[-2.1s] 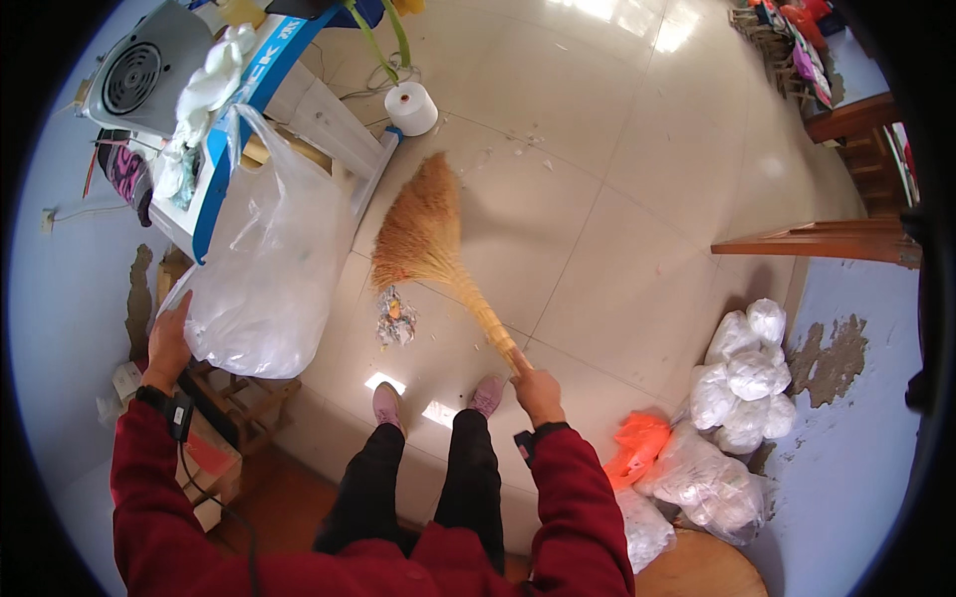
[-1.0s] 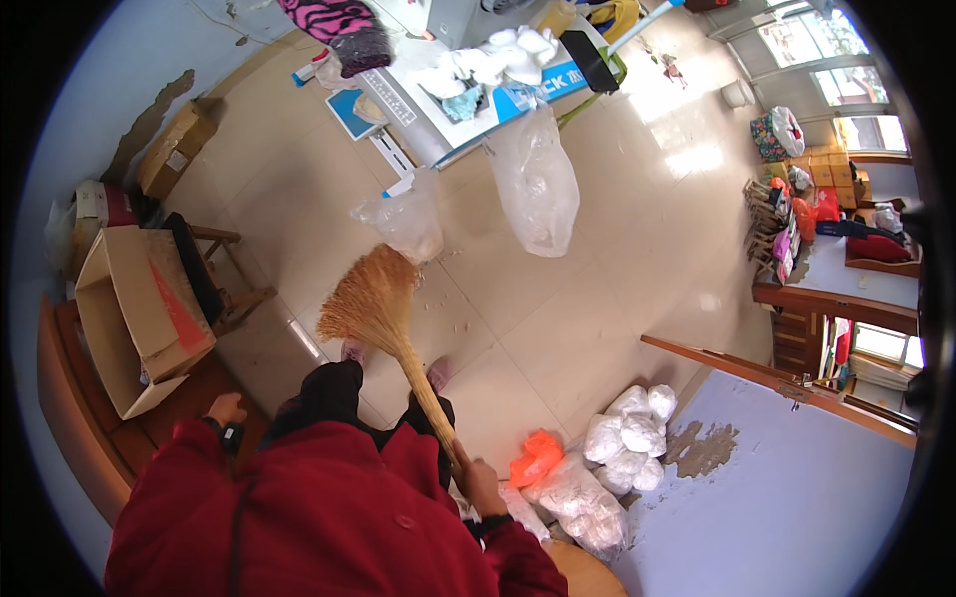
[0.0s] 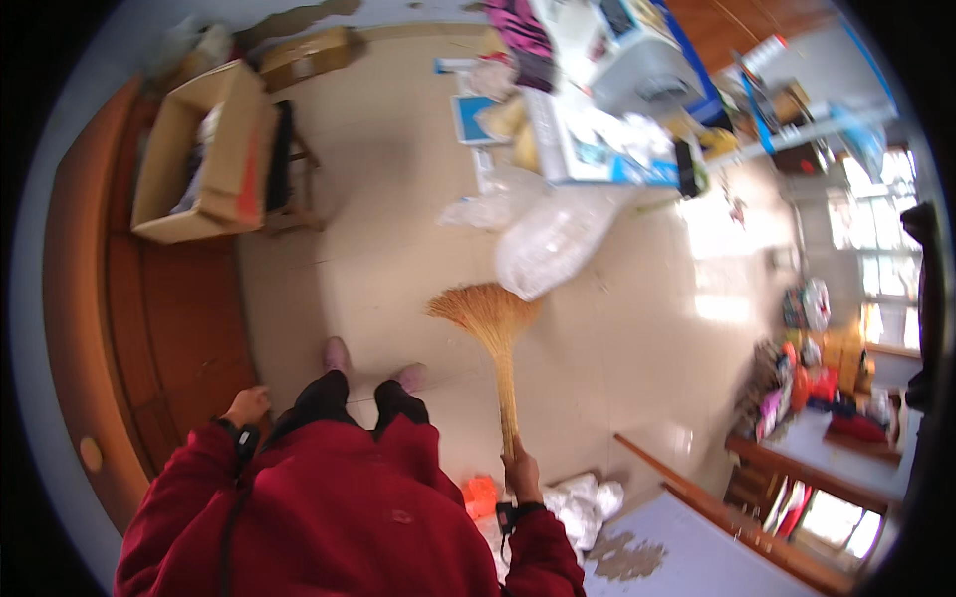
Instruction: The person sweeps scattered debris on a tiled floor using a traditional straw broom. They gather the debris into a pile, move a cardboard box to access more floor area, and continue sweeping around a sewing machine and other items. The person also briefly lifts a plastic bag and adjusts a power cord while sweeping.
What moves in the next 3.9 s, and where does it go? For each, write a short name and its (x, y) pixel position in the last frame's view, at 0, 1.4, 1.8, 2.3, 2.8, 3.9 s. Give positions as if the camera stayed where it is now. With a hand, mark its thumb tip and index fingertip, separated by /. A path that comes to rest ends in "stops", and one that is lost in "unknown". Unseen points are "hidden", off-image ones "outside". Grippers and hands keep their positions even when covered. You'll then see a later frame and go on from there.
straw broom: (499, 346) (385, 248) (317, 190) (317, 144) (431, 205) (438, 209)
open cardboard box of clothes: (205, 154) (211, 169) (222, 177) (218, 183) (210, 200) (208, 184)
left hand: (264, 400)/(265, 389) (185, 225)/(197, 236) (172, 249)/(162, 252) (161, 242)/(156, 228) (156, 248)/(152, 244) (150, 232)/(153, 227)
right hand: (501, 456)/(515, 435) (415, 324)/(426, 307) (333, 229)/(331, 213) (324, 170)/(334, 153) (517, 187)/(527, 196) (297, 189)/(308, 200)

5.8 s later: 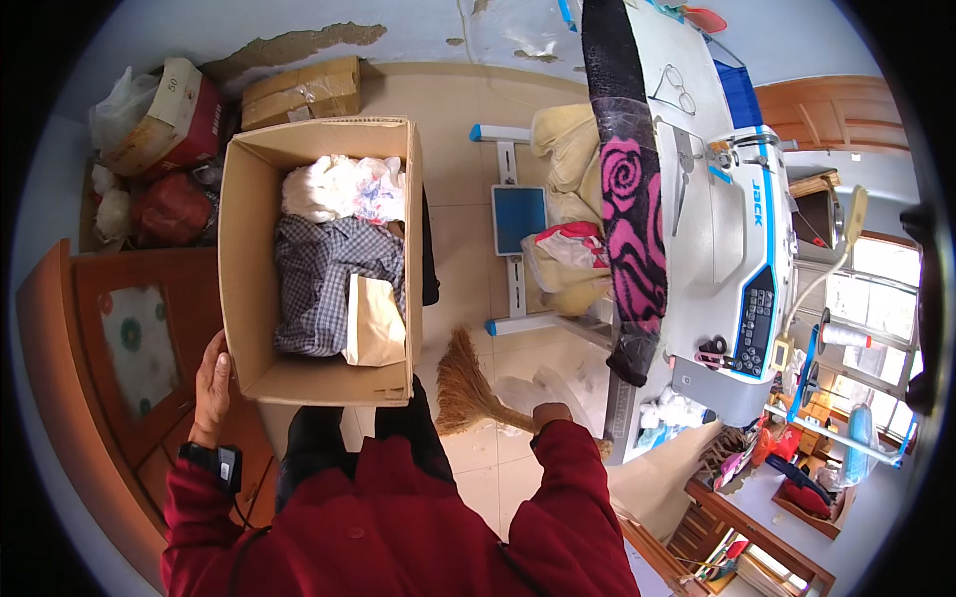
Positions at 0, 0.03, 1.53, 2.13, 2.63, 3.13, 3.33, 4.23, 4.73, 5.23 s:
straw broom: (493, 407) (493, 409) (455, 446) (476, 432) (371, 444) (249, 348) (249, 320) (229, 311) (293, 415) (316, 461)
left hand: (226, 352)/(226, 330) (220, 357)/(223, 337) (93, 471)/(82, 455) (127, 495)/(104, 479) (147, 496)/(124, 485) (159, 494)/(125, 493) (158, 497)/(125, 494) (157, 497)/(125, 494) (157, 494)/(125, 492) (157, 486)/(124, 485)
right hand: (537, 416)/(541, 415) (536, 418)/(541, 416) (458, 551)/(471, 547) (494, 538)/(507, 533) (510, 528)/(514, 509) (337, 429)/(336, 405) (314, 392)/(318, 358) (315, 384)/(305, 343) (408, 461)/(380, 427) (449, 515)/(423, 490)

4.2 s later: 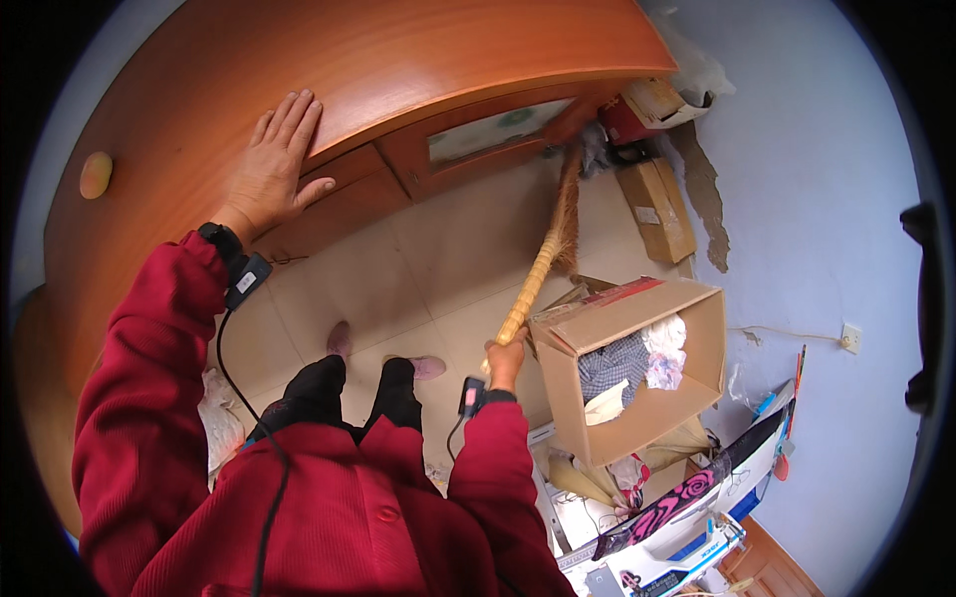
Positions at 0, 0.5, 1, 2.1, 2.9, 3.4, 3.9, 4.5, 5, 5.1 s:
straw broom: (551, 246) (442, 318) (428, 366) (410, 328) (417, 429) (414, 356) (381, 456) (356, 420) (363, 473) (368, 496)
left hand: (328, 175)/(318, 101) (335, 175)/(323, 101) (346, 172)/(332, 99) (252, 205)/(247, 151) (255, 206)/(251, 152) (260, 196)/(258, 145) (269, 202)/(268, 144) (276, 167)/(277, 118) (229, 301)/(253, 279) (231, 307)/(253, 280)
right hand: (492, 343)/(524, 322) (434, 440)/(453, 403) (406, 498)/(428, 471) (388, 446)/(408, 418) (425, 551)/(438, 527) (384, 449)/(407, 435) (325, 514)/(351, 510) (290, 466)/(309, 459) (327, 504)/(334, 495) (326, 526)/(337, 518)

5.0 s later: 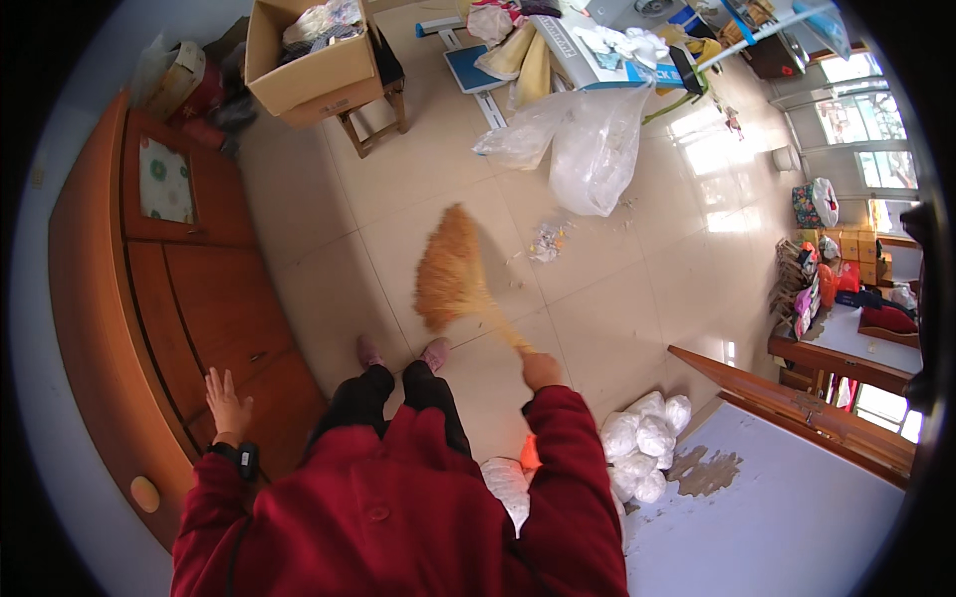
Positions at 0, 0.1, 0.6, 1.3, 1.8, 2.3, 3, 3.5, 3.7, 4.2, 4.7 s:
straw broom: (482, 306) (515, 303) (519, 362) (352, 436) (438, 385) (406, 448) (492, 459) (538, 431) (571, 423) (586, 422) (577, 408)
left hand: (245, 400)/(224, 368) (258, 404)/(237, 375) (289, 313)/(286, 281) (317, 189)/(328, 178) (332, 172)/(344, 165) (368, 193)/(381, 188) (358, 228)/(364, 221) (347, 251)/(354, 243) (362, 241)/(367, 234) (374, 223)/(376, 215) (395, 237)/(398, 229)
right hand: (528, 360)/(518, 350) (560, 370)/(550, 353) (495, 490)/(510, 485) (318, 446)/(313, 443) (364, 388)/(370, 386) (308, 439)/(317, 442) (410, 473)/(425, 470) (480, 441)/(488, 438) (500, 445)/(511, 443) (559, 407)/(569, 406) (492, 452)/(509, 449)

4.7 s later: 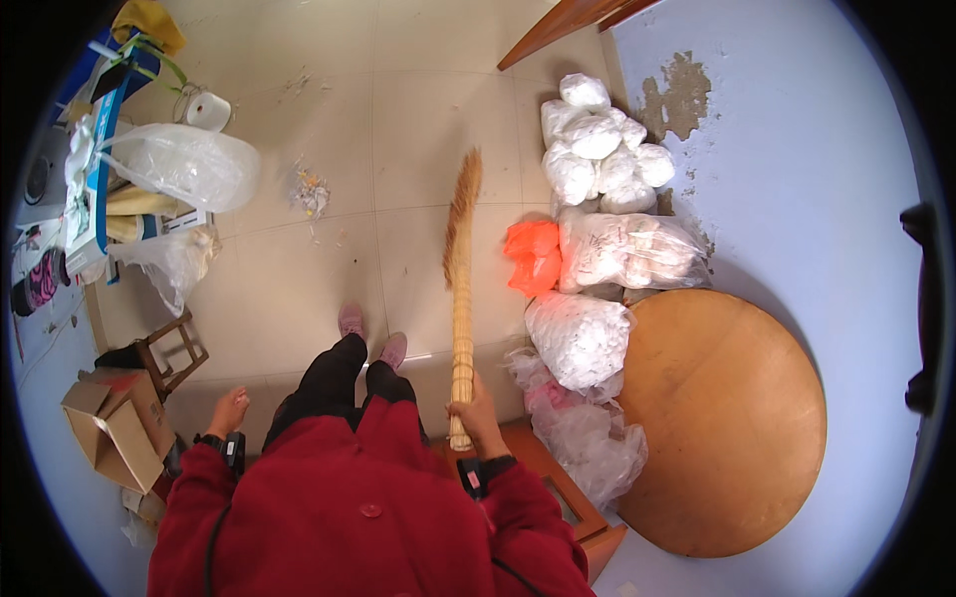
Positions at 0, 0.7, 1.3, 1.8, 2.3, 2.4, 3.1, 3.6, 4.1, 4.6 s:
straw broom: (462, 269) (396, 216) (516, 226) (535, 102) (515, 89) (507, 87) (346, 277) (359, 209) (378, 46) (383, 139)
left hand: (245, 400)/(243, 390) (238, 393)/(237, 384) (274, 368)/(271, 366) (315, 363)/(311, 356) (354, 313)/(341, 303) (377, 266)/(364, 252) (401, 288)/(410, 288) (404, 196)/(405, 201) (440, 83)/(424, 87) (451, 155)/(449, 162)
right hand: (450, 401)/(463, 373) (400, 320)/(402, 299) (506, 238)/(505, 240) (539, 174)/(538, 169) (546, 155)/(541, 153) (548, 165)/(544, 163) (486, 207)/(474, 204) (629, 174)/(623, 173) (612, 152)/(604, 151) (604, 172)/(596, 170)

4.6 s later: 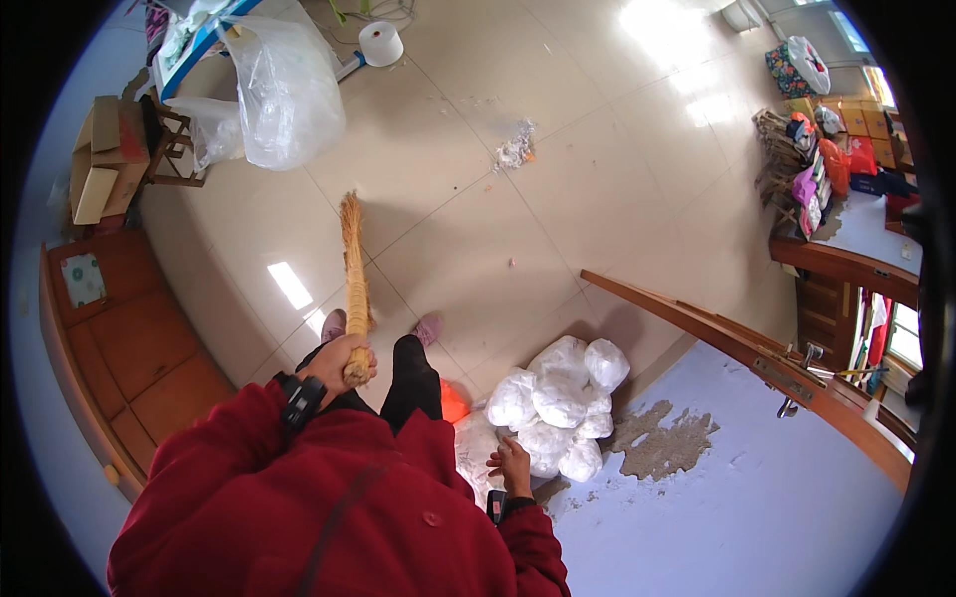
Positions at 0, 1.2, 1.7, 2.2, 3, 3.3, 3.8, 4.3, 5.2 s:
straw broom: (356, 276) (471, 246) (506, 149) (528, 62) (387, 145) (349, 133) (370, 111) (398, 117) (377, 118)
left hand: (371, 348)/(372, 346) (427, 285)/(429, 281) (410, 248)/(432, 204) (457, 190)/(473, 141) outside stops
right hand: (500, 449)/(504, 437) (440, 389)/(445, 382) (445, 268)/(433, 273) (475, 150)/(461, 156) (439, 266)/(450, 256) (423, 198)/(424, 195) (446, 173)/(442, 154) (419, 233)/(436, 206) (439, 220)/(441, 192)

